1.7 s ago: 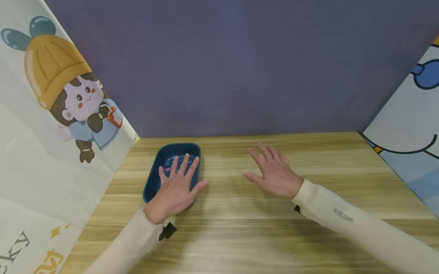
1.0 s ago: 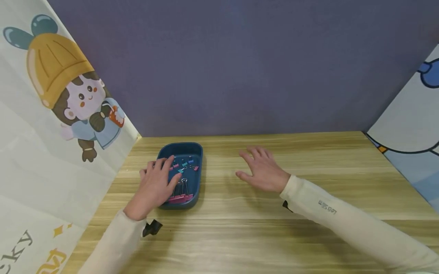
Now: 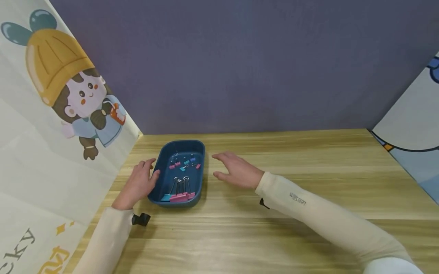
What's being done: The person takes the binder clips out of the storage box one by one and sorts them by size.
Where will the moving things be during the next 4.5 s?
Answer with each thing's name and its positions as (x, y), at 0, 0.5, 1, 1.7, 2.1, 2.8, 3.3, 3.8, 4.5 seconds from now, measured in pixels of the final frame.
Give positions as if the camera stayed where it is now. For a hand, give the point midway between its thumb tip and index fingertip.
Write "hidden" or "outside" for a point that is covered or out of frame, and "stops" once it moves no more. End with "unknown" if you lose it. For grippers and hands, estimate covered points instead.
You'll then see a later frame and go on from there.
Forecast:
large pink binder clip: (179, 196) (179, 196) (179, 196) (175, 198) (177, 197) (188, 173) (215, 158) (230, 160) (231, 163)
right hand: (214, 166) (199, 173) (186, 184) (180, 198) (182, 198) (193, 175) (219, 161) (233, 163) (234, 166)

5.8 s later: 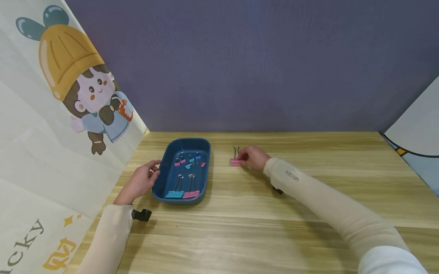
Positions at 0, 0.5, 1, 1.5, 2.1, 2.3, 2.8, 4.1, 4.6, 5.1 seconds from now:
large turquoise binder clip: (175, 194) (175, 194) (175, 194) (175, 194) (175, 194) (175, 194) (172, 194) (181, 174) (202, 160) (229, 151)
right hand: (241, 164) (235, 160) (213, 155) (196, 168) (180, 188) (178, 193) (176, 197) (188, 175) (209, 163) (234, 153)

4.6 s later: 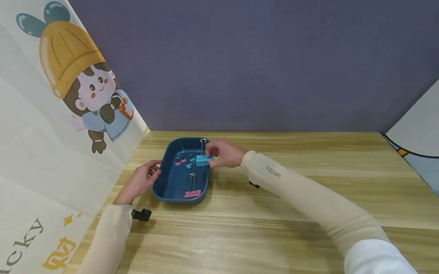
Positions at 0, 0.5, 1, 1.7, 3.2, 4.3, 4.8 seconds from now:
large turquoise binder clip: (204, 160) (230, 151) (249, 153) (257, 160) (253, 161) stops
right hand: (210, 162) (236, 153) (255, 156) (263, 161) (242, 157) (201, 178) (192, 190)

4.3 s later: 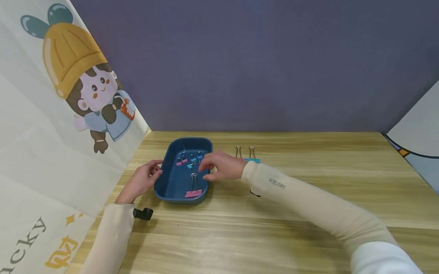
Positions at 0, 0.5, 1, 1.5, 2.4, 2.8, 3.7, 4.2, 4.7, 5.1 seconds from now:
large pink binder clip: (193, 193) (193, 193) (192, 193) (191, 192) (186, 182) (195, 164) (246, 147) (264, 149) (277, 155) (274, 160)
right hand: (202, 177) (193, 189) (195, 195) (196, 193) (191, 184) (199, 166) (250, 150) (267, 152) (277, 158) (276, 164)

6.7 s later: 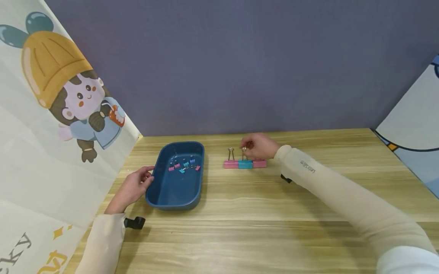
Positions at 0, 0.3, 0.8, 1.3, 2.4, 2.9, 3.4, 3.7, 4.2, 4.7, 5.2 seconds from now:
small turquoise binder clip: (182, 170) (182, 170) (182, 170) (182, 170) hidden hidden (175, 173) (176, 165) (199, 154) (216, 175) (222, 186)
right hand: (244, 152) (227, 153) (198, 161) (188, 169) (180, 174) (180, 176) (176, 175) (177, 166) (201, 155) (219, 176) (224, 189)

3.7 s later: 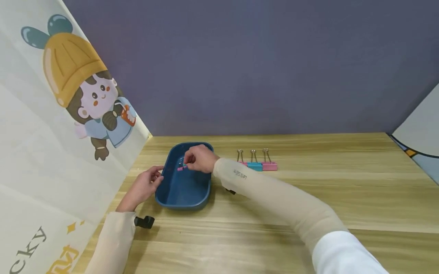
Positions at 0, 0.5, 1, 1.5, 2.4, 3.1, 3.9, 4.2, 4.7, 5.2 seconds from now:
small turquoise binder clip: (185, 166) (209, 155) (226, 176) (230, 188) stops
right hand: (187, 166) (211, 157) (228, 178) (233, 191) (224, 167) (203, 166) (202, 167) (204, 169) (201, 167) (200, 166)

